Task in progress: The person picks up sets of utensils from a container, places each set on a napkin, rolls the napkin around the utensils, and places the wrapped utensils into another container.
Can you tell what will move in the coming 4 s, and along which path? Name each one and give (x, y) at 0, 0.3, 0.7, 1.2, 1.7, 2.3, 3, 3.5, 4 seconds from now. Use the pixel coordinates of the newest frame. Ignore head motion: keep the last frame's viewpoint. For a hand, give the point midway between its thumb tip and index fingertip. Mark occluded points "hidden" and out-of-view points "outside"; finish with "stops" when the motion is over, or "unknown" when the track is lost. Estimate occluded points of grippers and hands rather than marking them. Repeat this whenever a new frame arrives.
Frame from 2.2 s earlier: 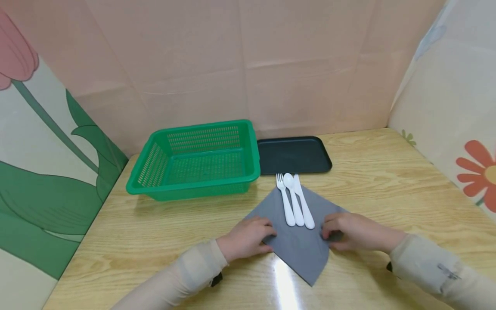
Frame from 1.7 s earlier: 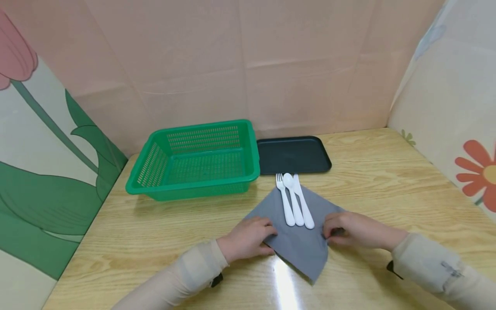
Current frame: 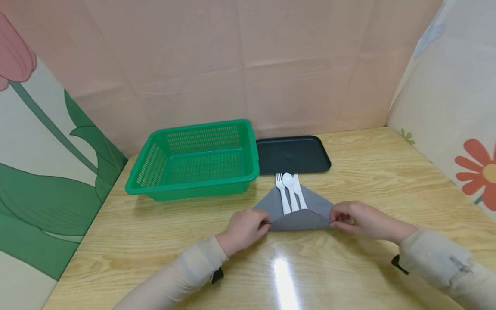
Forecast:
left hand: (278, 227) (278, 225) (278, 222) (277, 220) (275, 220) (274, 221) (274, 221) (287, 215) (292, 221)
right hand: (342, 227) (340, 223) (338, 219) (337, 217) (335, 217) (334, 218) (333, 219) (329, 215) (321, 216)

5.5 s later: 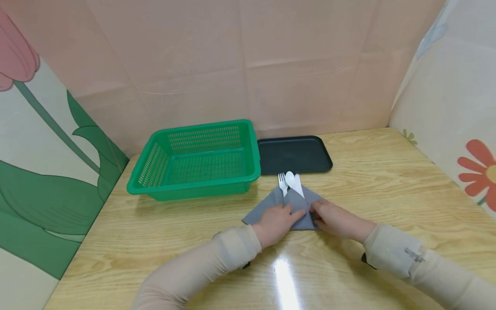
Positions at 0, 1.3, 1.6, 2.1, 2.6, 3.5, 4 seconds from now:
right hand: (323, 219) (334, 218) (335, 212) (333, 213) (327, 212) (320, 212) (319, 213)

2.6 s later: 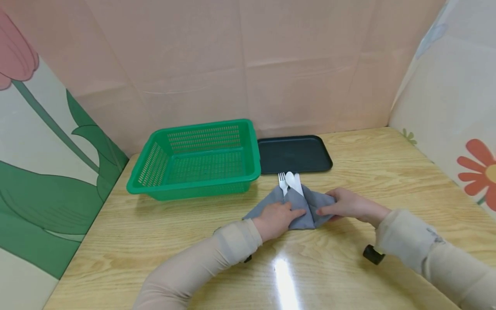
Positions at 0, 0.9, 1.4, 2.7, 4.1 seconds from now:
left hand: (308, 216) (307, 216) (308, 216) (303, 215) (292, 219)
right hand: (326, 211) (320, 211) (319, 212) (316, 213) (308, 217)

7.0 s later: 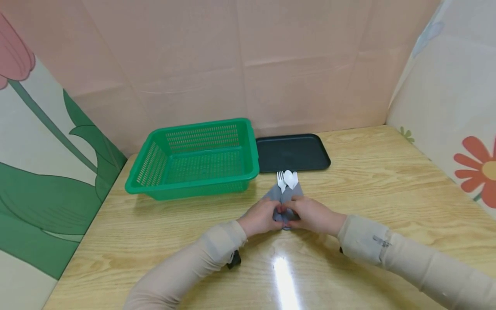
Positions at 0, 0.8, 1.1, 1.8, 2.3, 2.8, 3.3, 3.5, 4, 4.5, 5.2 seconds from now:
gray cloth napkin: (285, 202) (278, 207) (277, 208) (277, 208) (277, 208) (277, 206) (278, 206) (280, 205) (286, 203) (289, 203) (290, 205)
left hand: (292, 220) (275, 212) (268, 210) (258, 215) (258, 215) (261, 210) (266, 207) (271, 207) (282, 204) (287, 204) (294, 203)

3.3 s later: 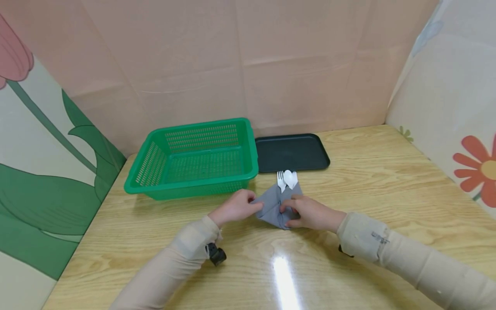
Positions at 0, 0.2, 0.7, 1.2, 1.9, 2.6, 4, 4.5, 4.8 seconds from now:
gray cloth napkin: (277, 206) (279, 205) (285, 203) (288, 203) (289, 205) (290, 208) (293, 210) (300, 208) (302, 207)
left hand: (266, 207) (270, 207) (281, 204) (287, 204) (293, 203) (302, 202) (309, 205) (310, 206) (313, 215)
right hand: (293, 219) (294, 220) (294, 221) (294, 220) (296, 215) (299, 210) (306, 205) (314, 203) (318, 206)

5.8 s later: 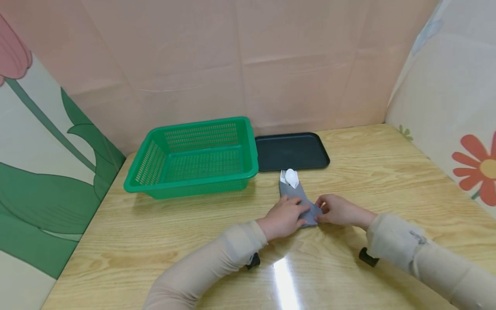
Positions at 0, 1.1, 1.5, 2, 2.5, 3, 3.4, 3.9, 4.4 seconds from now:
gray cloth napkin: (301, 205) (299, 204) (298, 203) (298, 206) (296, 206) (295, 206) (294, 207) (290, 205) (286, 198)
white plastic cutlery set: (290, 177) (290, 177) (290, 177) (290, 178) (289, 178) (288, 178) (287, 176) (284, 173) (280, 165)
left hand: (318, 215) (317, 217) (315, 213) (309, 206) (296, 202) (299, 207) (299, 208) (300, 200) (298, 192)
right hand: (326, 216) (322, 209) (318, 213) (315, 215) (315, 215) (314, 214) (313, 215) (310, 216) (307, 209)

